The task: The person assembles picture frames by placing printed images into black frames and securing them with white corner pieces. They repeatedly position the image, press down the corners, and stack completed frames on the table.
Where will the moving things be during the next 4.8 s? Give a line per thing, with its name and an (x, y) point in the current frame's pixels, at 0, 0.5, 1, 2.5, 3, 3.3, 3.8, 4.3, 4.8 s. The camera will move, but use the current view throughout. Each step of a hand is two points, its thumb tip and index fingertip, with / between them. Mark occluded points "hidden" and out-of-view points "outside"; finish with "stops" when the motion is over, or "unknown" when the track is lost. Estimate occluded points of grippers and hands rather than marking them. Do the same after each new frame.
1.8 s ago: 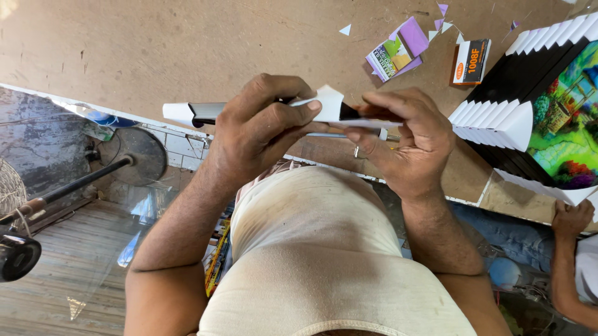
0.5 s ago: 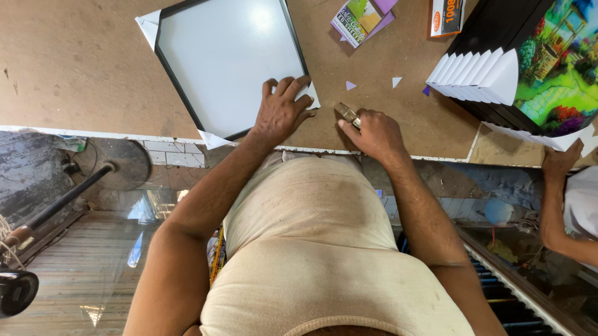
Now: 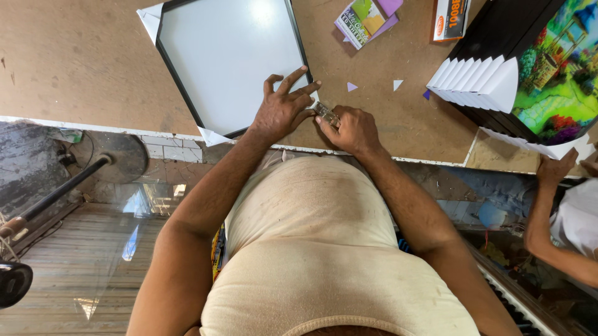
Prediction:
black frame with sunset palm picture: (232, 63) (260, 46) (542, 11) outside stops
black frame with green tropical picture: hidden hidden outside hidden hidden outside outside (324, 87) (321, 191)
metal staple gun with yellow grip: (328, 115) (404, 116) hidden (397, 119) stops
left hand: (316, 116)/(306, 106) (273, 116)/(267, 111) (425, 26)/outside outside outside outside outside (265, 80)/(254, 80) (312, 168)/(299, 143)
right hand: (319, 120)/(337, 122) (390, 116)/(407, 113) (518, 135)/(521, 105) (551, 146)/(546, 157) (537, 150)/(532, 171) (557, 145)/(545, 165) (551, 135)/(539, 147) (544, 127)/(543, 121) (353, 42)/(376, 28)

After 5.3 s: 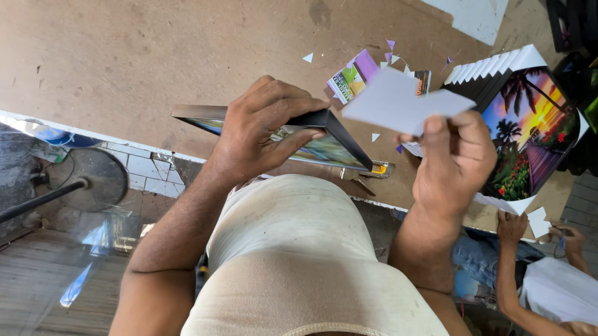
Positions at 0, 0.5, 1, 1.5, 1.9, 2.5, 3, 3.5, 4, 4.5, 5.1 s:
black frame with green tropical picture: (280, 133) (282, 121) (292, 123) (293, 107) (247, 90) (246, 95) (250, 96) (252, 94) (249, 98) (266, 143) (269, 132)
metal staple gun with yellow grip: (372, 171) (372, 171) (372, 171) (372, 171) (357, 162) (325, 146) (327, 147) (325, 146) (354, 154) (358, 179) (358, 179)
white card corner piece: (402, 105) (338, 124) (345, 135) (332, 110) (311, 135) (311, 133) (315, 134) (315, 132) (310, 138) (359, 137) (373, 150)
white card corner piece: hidden hidden hidden hidden hidden hidden hidden hidden hidden (361, 71) (373, 102)
left hand: (320, 139)/(321, 103) (332, 132)/(322, 77) (328, 150)/(316, 132) (322, 126)/(323, 98) (311, 147)/(309, 138) (312, 149)/(305, 141) (315, 149)/(307, 140) (313, 147)/(309, 137) (230, 174)/(218, 160) (244, 165)/(245, 158) (322, 138)/(310, 86)
right hand: (431, 123)/(430, 118) (357, 141)/(371, 129) (345, 139)/(348, 129) (377, 127)/(385, 128) (353, 183)/(361, 170) (316, 157)/(331, 161) (316, 151)/(331, 158) (314, 148)/(329, 152) (344, 143)/(366, 144) (352, 90)/(364, 82) (387, 128)/(400, 114)

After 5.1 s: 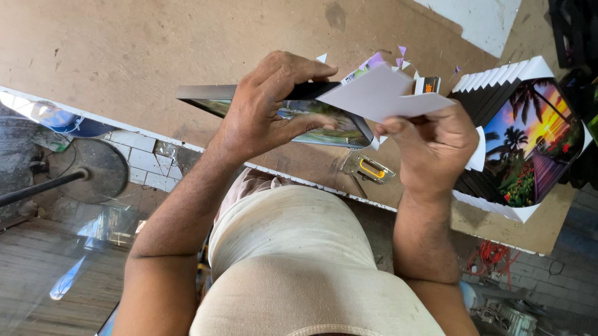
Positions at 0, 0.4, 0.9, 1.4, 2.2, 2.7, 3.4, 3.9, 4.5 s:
black frame with green tropical picture: (280, 114) (270, 111) (270, 113) (253, 81) (250, 98) (257, 94) (238, 135) (242, 110) (256, 105)
metal staple gun with yellow grip: (369, 169) (369, 169) (369, 169) (350, 157) (320, 153) (342, 152) (332, 160) stops
white card corner piece: (377, 140) (357, 109) (336, 80) (321, 57) (301, 57) (303, 47) (139, 126) hidden hidden
white card corner piece: (381, 96) (333, 104) (308, 128) (309, 116) (308, 142) (311, 141) (330, 132) hidden hidden
white card corner piece: hidden hidden hidden hidden hidden hidden (366, 84) (313, 107) (308, 110)
left hand: (330, 126)/(324, 73) (316, 106)/(298, 81) (305, 136)/(309, 100) (295, 136)/(297, 117) (308, 157)/(302, 147) (260, 165)/(250, 149) (251, 149)/(246, 124) (302, 124)/(290, 73) (293, 119)/(281, 104)
right hand: (392, 122)/(405, 111) (344, 119)/(356, 109) (321, 107)/(311, 121) (333, 166)/(353, 153) (310, 162)/(325, 169) (334, 158)/(352, 154) (369, 89)/(373, 89) (331, 122)/(345, 108) (313, 126)/(325, 109)

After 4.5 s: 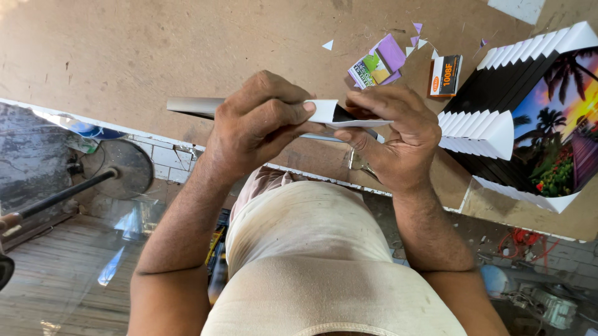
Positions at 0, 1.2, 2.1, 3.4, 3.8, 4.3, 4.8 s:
black frame with green tropical picture: (276, 117) (258, 93) (260, 95) (263, 148) (263, 143) (265, 139) (288, 130)
metal staple gun with yellow grip: (363, 161) (362, 159) (339, 147) (366, 164) stops
white card corner piece: hidden (196, 57) (199, 59) (159, 151) (167, 145) (171, 138) (200, 112)
white card corner piece: (335, 114) (323, 129) (326, 129) (368, 161) hidden hidden hidden
white card corner piece: hidden hidden hidden (368, 73) (344, 114) (318, 111) (326, 133)
left hand: (318, 126)/(304, 113) (324, 143)/(322, 134) (326, 148)/(320, 136) (302, 154)/(297, 119) (322, 158)/(297, 100) (311, 131)/(294, 118) (315, 148)/(309, 100)
right hand: (341, 130)/(353, 109) (366, 176)/(376, 164) (328, 150)/(345, 155) (367, 85)/(375, 77) (365, 135)/(381, 113) (347, 131)/(359, 117) (332, 106)/(328, 132)

